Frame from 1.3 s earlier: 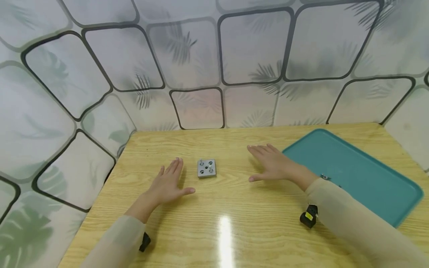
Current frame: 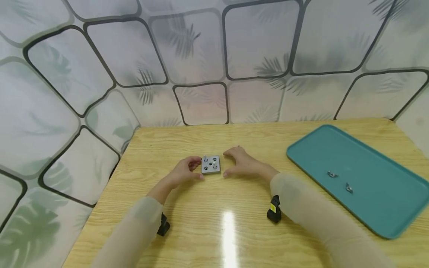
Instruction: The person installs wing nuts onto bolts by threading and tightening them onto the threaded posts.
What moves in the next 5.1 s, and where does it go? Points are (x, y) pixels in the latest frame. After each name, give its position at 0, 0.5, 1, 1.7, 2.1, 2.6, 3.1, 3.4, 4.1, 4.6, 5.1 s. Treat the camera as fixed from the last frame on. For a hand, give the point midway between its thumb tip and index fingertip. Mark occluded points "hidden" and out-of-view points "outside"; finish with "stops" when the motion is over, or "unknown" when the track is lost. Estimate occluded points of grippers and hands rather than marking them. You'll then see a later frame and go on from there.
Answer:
square metal block with threaded posts: (210, 165) (211, 164) (211, 165) (215, 167) (216, 167) (218, 167) (222, 169) (225, 170) (232, 172) (238, 174) (242, 176)
left hand: (202, 167) (204, 165) (205, 167) (209, 168) (209, 168) (212, 169) (216, 170) (218, 171) (226, 174) (231, 176) (234, 177)
right hand: (223, 164) (219, 164) (218, 164) (221, 166) (222, 166) (224, 167) (229, 169) (231, 170) (240, 172) (246, 175) (250, 176)

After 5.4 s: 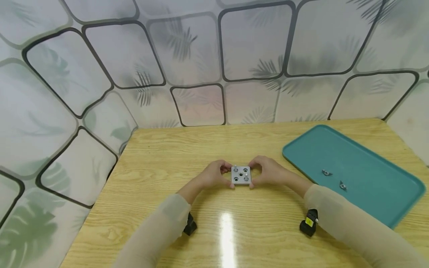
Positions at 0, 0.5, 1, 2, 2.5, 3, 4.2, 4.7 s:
square metal block with threaded posts: (241, 176) (244, 176) (248, 178) (256, 181) (260, 182) stops
left hand: (233, 177) (236, 177) (240, 180) (248, 183) (252, 184) stops
right hand: (248, 176) (251, 177) (255, 179) (265, 183) (268, 183) (269, 184) (274, 183) (287, 180)

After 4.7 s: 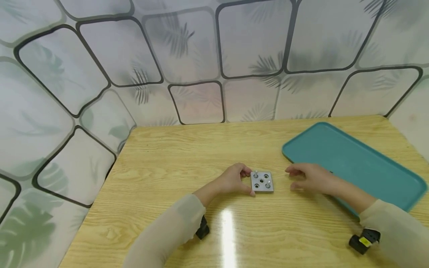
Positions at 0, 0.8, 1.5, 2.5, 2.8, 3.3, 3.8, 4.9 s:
small metal wing nut: (343, 185) (343, 185) (343, 185) (343, 183) (343, 182) (343, 182) (340, 177) (314, 168)
right hand: (286, 179) (319, 172) (348, 177) (349, 190) (347, 189) (347, 187) (342, 181) (316, 173)

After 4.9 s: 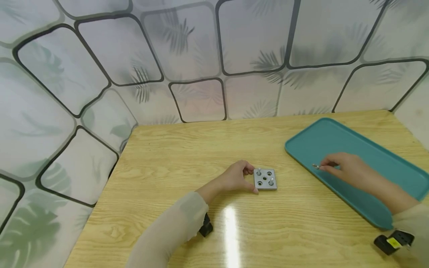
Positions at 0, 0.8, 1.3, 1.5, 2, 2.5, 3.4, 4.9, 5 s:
small metal wing nut: (317, 166) (295, 166) (276, 165) (268, 166) (261, 168) stops
right hand: (320, 170) (297, 167) (279, 166) (271, 166) (264, 168) (263, 167) (264, 172) (256, 165) (256, 167)

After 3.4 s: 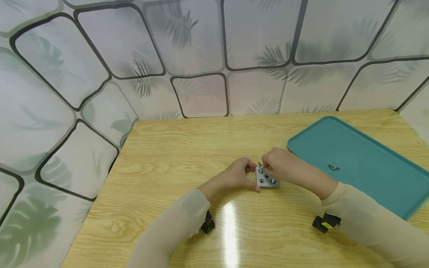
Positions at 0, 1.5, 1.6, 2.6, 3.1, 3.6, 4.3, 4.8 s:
right hand: (266, 170) (259, 164) (259, 165) (260, 167) (260, 168) (263, 165) (262, 161) (261, 165)

